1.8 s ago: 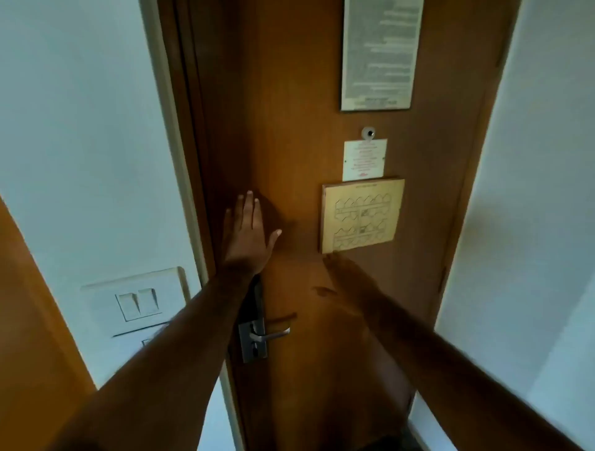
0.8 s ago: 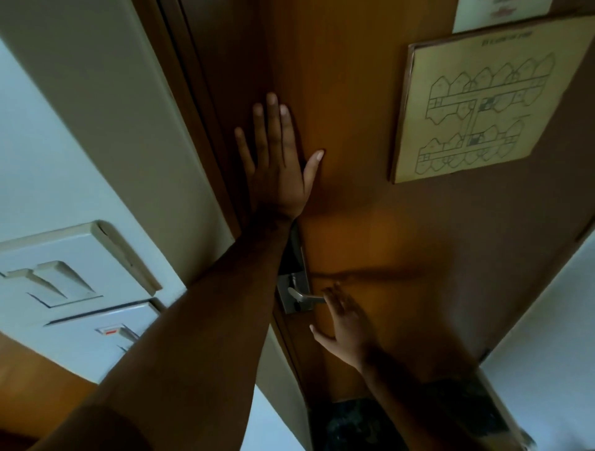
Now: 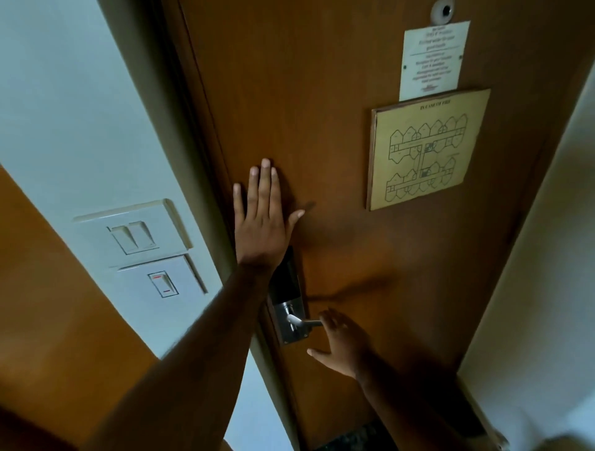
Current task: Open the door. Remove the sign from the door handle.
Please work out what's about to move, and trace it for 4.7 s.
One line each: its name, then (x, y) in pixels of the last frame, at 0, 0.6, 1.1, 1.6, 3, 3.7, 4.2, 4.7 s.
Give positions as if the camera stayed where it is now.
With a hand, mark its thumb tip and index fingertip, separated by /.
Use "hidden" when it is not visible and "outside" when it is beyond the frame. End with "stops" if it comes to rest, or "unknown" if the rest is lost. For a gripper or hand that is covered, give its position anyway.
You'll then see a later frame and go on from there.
brown wooden door: (386, 214) (385, 259) (415, 302) (455, 383) outside outside stops
do-not-disturb hanger sign: hidden hidden hidden outside (449, 436) (372, 348) hidden hidden
left hand: (300, 207)/(266, 171) (274, 311)/(238, 283) outside/(298, 395) outside (438, 427)/(438, 426) (383, 317)/(424, 257) (302, 356)/(297, 177) unknown
right hand: (307, 348)/(321, 307) (347, 423)/(353, 357) (351, 446)/(357, 340) (393, 441)/(384, 328) outside unknown

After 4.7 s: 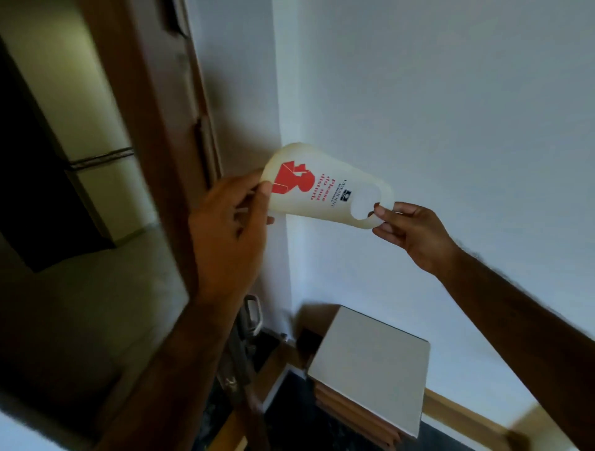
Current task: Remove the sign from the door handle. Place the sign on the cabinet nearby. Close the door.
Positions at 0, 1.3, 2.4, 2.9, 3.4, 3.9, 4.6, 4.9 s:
brown wooden door: (191, 200) (191, 200) (191, 200) (191, 200) (191, 200) (240, 192) (132, 217) (69, 215)
do-not-disturb hanger sign: (326, 189) (371, 371) (399, 307) hidden hidden hidden hidden hidden
left hand: (263, 183)/(263, 164) (341, 368)/(337, 366) (384, 179)/(364, 163) (381, 56)/(351, 20) (370, 104)/(342, 58) (266, 225)/(236, 183) (135, 248)/(113, 204) (45, 234)/(4, 185)
right hand: (380, 210)/(375, 208) (401, 377)/(405, 380) (418, 183)/(434, 158) (430, 64)/(458, 12) (370, 140)/(383, 99) (259, 252)/(257, 212) (166, 346)/(166, 309) (96, 343)/(116, 319)

